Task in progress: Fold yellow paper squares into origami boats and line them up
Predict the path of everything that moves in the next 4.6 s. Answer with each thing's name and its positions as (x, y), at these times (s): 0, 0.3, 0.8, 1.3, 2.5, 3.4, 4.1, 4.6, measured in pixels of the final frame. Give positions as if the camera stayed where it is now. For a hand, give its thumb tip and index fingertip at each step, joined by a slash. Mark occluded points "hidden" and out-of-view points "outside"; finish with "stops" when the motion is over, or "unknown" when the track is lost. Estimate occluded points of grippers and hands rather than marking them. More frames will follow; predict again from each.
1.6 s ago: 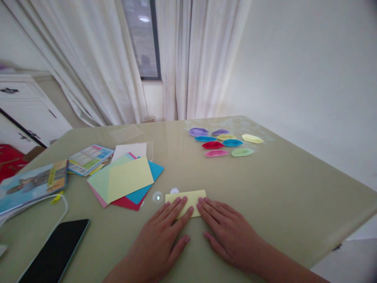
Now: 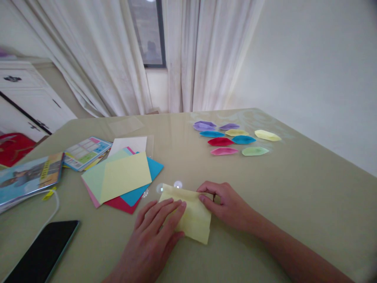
creased pale yellow origami paper: (188, 212) (183, 213) (180, 207) stops
left hand: (177, 224)/(186, 208) (174, 232)/(184, 233) (168, 228)/(179, 223) (174, 233)/(181, 233) (178, 243)/(189, 234) (187, 257)/(190, 239) stops
right hand: (201, 196)/(197, 199) (201, 192)/(197, 189) (202, 199)/(193, 196) (196, 217)/(191, 217) (205, 246)/(191, 236) (206, 244)/(196, 240) (205, 241)/(195, 237) (204, 241)/(193, 237)

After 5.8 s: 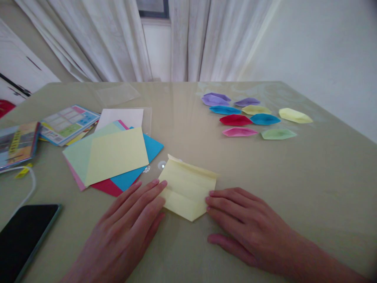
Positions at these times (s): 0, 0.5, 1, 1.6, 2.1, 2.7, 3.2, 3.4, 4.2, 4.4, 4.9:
creased pale yellow origami paper: (188, 189) (182, 200) (183, 201) (184, 207) stops
left hand: (160, 213)/(168, 200) (166, 241)/(182, 225) (175, 237)/(178, 244) (176, 259)/(182, 252) (177, 258)/(184, 250) (175, 260)/(181, 254) (178, 265)/(184, 256) (178, 265)/(185, 252) (178, 279)/(180, 257) (177, 275)/(183, 255) (180, 267)/(183, 256)
right hand: (210, 235)/(207, 213) (211, 210)/(202, 197) (184, 243)/(192, 238) (196, 241)/(192, 242) (198, 239)/(194, 242) (198, 237)/(195, 241) (196, 230)/(196, 239) (195, 230)/(196, 239) (196, 230)/(196, 239) (196, 231)/(195, 239) (195, 231)/(191, 234)

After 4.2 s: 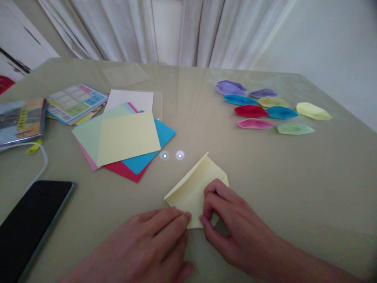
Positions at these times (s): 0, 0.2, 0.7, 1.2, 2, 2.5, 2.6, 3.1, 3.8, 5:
left hand: (195, 259)/(193, 239) (194, 255)/(195, 237) (193, 248)/(195, 238) (190, 243)/(196, 235) (187, 235)/(198, 219) (174, 216)/(191, 213) (175, 217)/(187, 218) (184, 229)/(188, 239) (184, 219)/(185, 225) (181, 218)/(187, 220)
right hand: (207, 216)/(208, 224) (208, 216)/(207, 224) (207, 216)/(204, 219) (221, 249)/(211, 229) (215, 249)/(211, 230) (199, 219)/(201, 220) (199, 223)/(200, 223) (201, 246)/(200, 248) (210, 249)/(194, 245) (205, 253)/(196, 247)

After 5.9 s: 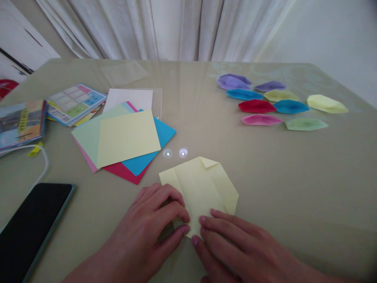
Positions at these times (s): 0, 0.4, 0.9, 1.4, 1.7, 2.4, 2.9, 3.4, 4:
left hand: (183, 220)/(189, 223) (184, 219)/(190, 222) (187, 224)/(190, 221) (187, 220)/(189, 214) (174, 208)/(185, 196) (191, 241)/(192, 230) (197, 248)/(196, 237) (194, 253)/(194, 243) (193, 252)/(197, 248)
right hand: (211, 260)/(195, 248) (208, 260)/(195, 246) (212, 261)/(199, 245) (208, 263)/(200, 245) (208, 264)/(200, 249) (213, 236)/(197, 220) (205, 241)/(210, 249) (210, 231)/(208, 239) (212, 229)/(210, 236)

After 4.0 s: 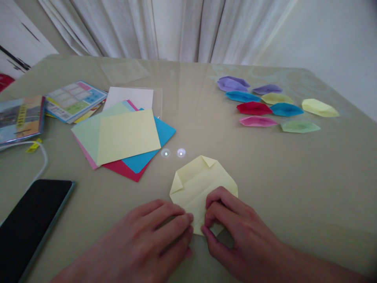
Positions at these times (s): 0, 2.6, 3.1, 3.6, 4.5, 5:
left hand: (192, 246)/(195, 242) (197, 257)/(199, 242) (194, 253)/(199, 240) (194, 261)/(197, 240) (189, 248)/(197, 242) (191, 234)/(193, 235)

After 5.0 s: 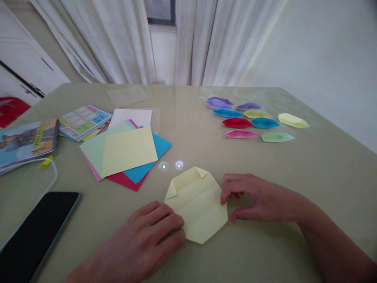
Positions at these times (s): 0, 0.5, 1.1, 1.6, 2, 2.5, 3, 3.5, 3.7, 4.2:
creased pale yellow origami paper: (196, 204) (193, 188) (195, 193) (195, 198) (194, 202) (196, 208) (218, 258) (216, 255) (202, 219) (190, 230)
left hand: (183, 235)/(186, 237) (172, 207)/(174, 210) (175, 196)/(176, 189) (177, 201)/(175, 196) (176, 202)/(177, 208) (174, 205)/(177, 212) (198, 232)/(194, 253) (197, 231)/(198, 244) (178, 207)/(182, 217) (175, 211)/(183, 203)
right hand: (228, 214)/(226, 207) (214, 187)/(222, 195) (207, 179)/(210, 187) (205, 182)/(204, 175) (212, 195)/(220, 196) (215, 198)/(221, 200) (204, 233)/(206, 231) (203, 228)/(207, 231) (212, 206)/(205, 195) (210, 202)/(214, 209)

